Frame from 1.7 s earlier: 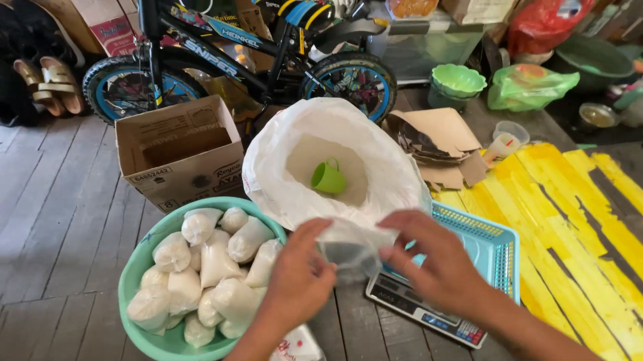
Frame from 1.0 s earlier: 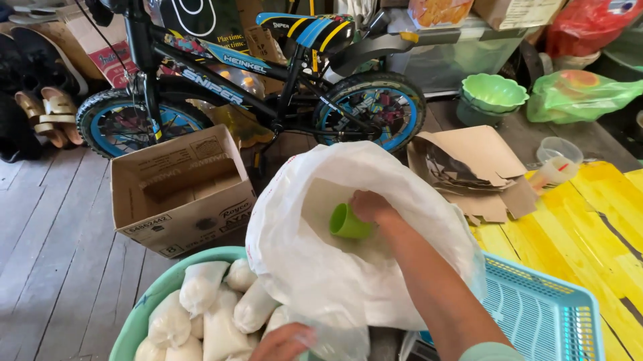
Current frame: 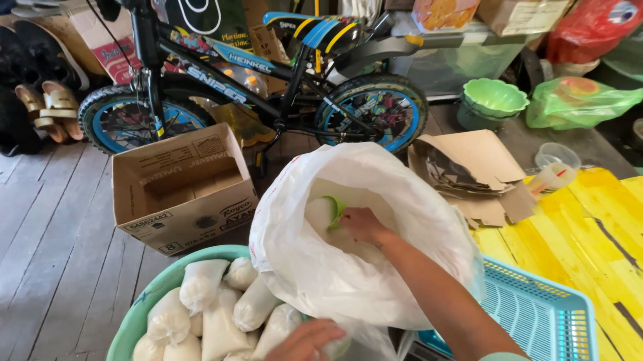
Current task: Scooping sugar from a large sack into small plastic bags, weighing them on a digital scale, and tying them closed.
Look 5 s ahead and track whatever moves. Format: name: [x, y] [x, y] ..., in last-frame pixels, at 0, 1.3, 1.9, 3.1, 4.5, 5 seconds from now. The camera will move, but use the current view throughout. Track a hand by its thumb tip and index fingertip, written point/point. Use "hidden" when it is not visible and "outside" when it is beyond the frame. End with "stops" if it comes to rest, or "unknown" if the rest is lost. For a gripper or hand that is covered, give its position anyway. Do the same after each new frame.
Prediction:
green plastic mug: [328, 213] [417, 219] [403, 214] [390, 216] [375, 237] [406, 210]
small clear plastic bag: [357, 339] [376, 240] [371, 241] [366, 245] [331, 207] [355, 227]
left hand: [318, 352]/[341, 336] [362, 244]/[366, 213] [361, 246]/[359, 213] [365, 243]/[347, 211] [314, 215]/[306, 182] [337, 230]/[338, 198]
right hand: [345, 218]/[344, 226] [427, 231]/[439, 241] [403, 239]/[414, 245] [397, 246]/[407, 253] [395, 241]/[394, 250] [427, 224]/[434, 246]

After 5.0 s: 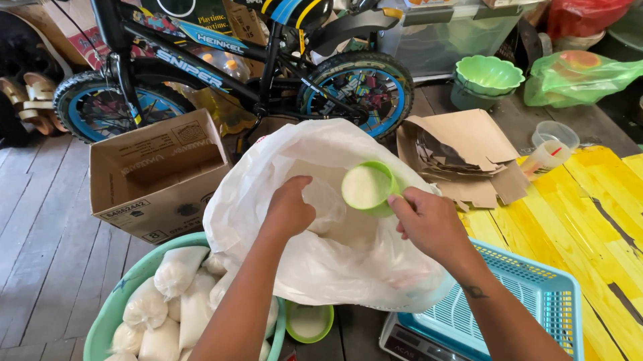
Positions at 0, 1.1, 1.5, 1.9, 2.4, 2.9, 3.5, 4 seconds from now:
green plastic mug: [371, 188] [340, 178] [336, 178] [368, 210] [346, 216] stops
small clear plastic bag: [323, 208] [323, 215] [323, 215] [309, 201] [318, 204] [325, 200] [337, 198] [367, 197]
left hand: [304, 211]/[307, 179] [315, 212]/[309, 184] [316, 214]/[309, 186] [290, 208]/[294, 178] [296, 212]/[300, 183] [297, 195]/[303, 172] [321, 167]/[333, 145] [356, 150]/[374, 129]
right hand: [390, 201]/[398, 224] [339, 213]/[352, 221] [340, 211]/[354, 223] [376, 214]/[395, 225] [341, 191]/[340, 190] [352, 187]/[344, 180] [398, 189]/[396, 156] [338, 236]/[354, 172]

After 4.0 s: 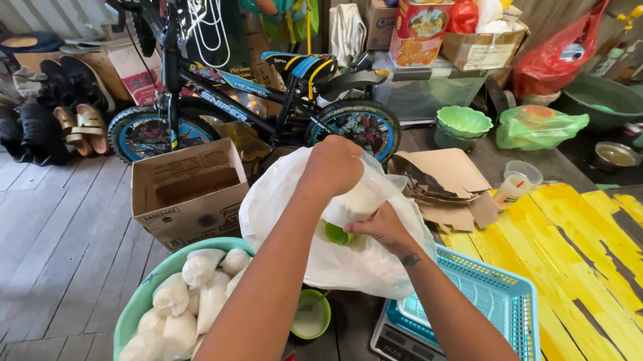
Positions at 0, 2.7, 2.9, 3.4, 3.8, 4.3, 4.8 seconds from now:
small clear plastic bag: [357, 199] [512, 282] [510, 282] [512, 292] stops
right hand: [335, 231]/[348, 185] [537, 268]/[533, 267] [534, 265]/[534, 265] [550, 260]/[558, 265] outside outside outside

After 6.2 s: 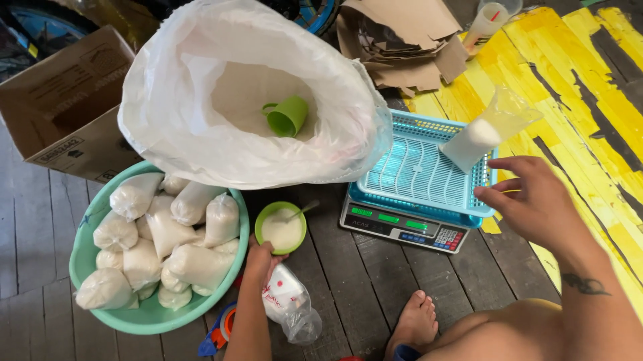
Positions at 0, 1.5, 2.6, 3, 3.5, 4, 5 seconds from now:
green bowl of sugar: [280, 228] [449, 128] [467, 110] [465, 108] [454, 111] [443, 108] [448, 119]
metal spoon: [299, 213] [504, 128] [533, 115] [549, 109] [546, 110] [527, 115] [538, 107]
left hand: [272, 246]/[260, 229] [450, 140]/[424, 118] [473, 115]/[443, 102] [473, 113]/[442, 100] [458, 116]/[429, 106] [444, 114]/[416, 102] [444, 127]/[421, 109]
right hand: [478, 191]/[485, 169] [546, 133]/[534, 128] [594, 116]/[587, 108] [608, 114]/[603, 107] [599, 114]/[595, 109] [553, 116]/[550, 109] [565, 105]/[562, 100]

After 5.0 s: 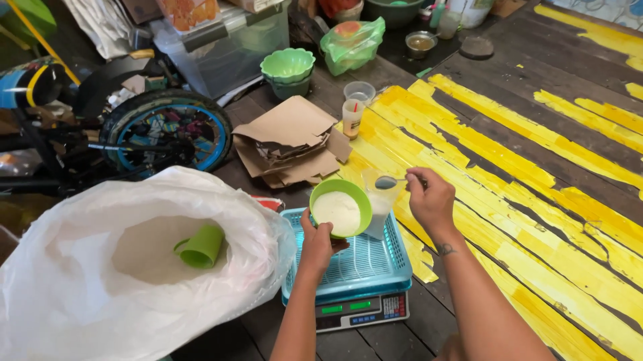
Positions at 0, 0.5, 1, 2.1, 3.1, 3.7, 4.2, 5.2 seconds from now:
green bowl of sugar: [340, 209] [351, 207] [354, 205] [354, 195] [329, 195] [337, 196] [351, 190] [341, 191]
metal spoon: [399, 180] [389, 187] [386, 198] [412, 178] [400, 165] [357, 195] [385, 185] [403, 185]
left hand: [328, 226]/[311, 211] [340, 224]/[322, 209] [345, 221]/[325, 208] [347, 206]/[326, 199] [318, 211]/[298, 199] [325, 210]/[305, 197] [344, 201]/[322, 194] [333, 202]/[312, 197]
right hand: [411, 177]/[408, 174] [423, 178]/[420, 174] [409, 187]/[403, 183] [442, 174]/[440, 170] [437, 167]/[434, 162] [380, 188]/[375, 185] [411, 177]/[407, 173] [421, 182]/[418, 178]

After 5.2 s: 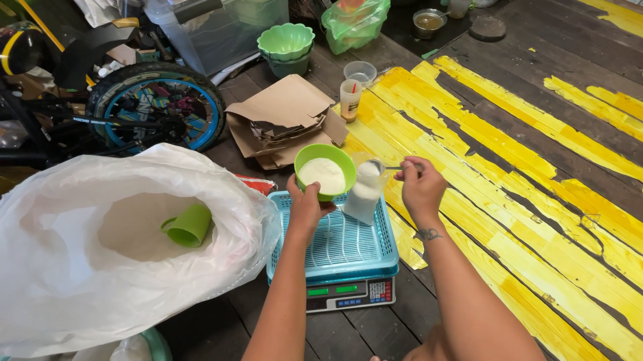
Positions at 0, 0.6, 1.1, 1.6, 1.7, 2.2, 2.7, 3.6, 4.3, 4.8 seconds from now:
green bowl of sugar: [325, 171] [310, 171] [317, 174] [332, 169] [335, 168] [332, 175] [320, 165] [326, 166] [338, 171] [323, 172]
metal spoon: [390, 167] [388, 153] [345, 177] [370, 165] [374, 164] [397, 159] [390, 165] [357, 170] [391, 160] [392, 166]
left hand: [315, 183]/[296, 177] [297, 183]/[280, 173] [303, 188]/[286, 176] [323, 181]/[304, 172] [325, 180]/[306, 171] [323, 184]/[305, 177] [307, 178]/[289, 170] [313, 180]/[296, 169] [329, 181]/[309, 174] [313, 183]/[294, 176]
right hand: [409, 164]/[407, 161] [422, 149]/[420, 144] [367, 166]/[363, 161] [397, 155]/[395, 151] [401, 156]/[398, 151] [427, 156]/[426, 152] [406, 162]/[403, 158] [385, 158]/[381, 154] [423, 154]/[422, 149] [409, 161]/[406, 157]

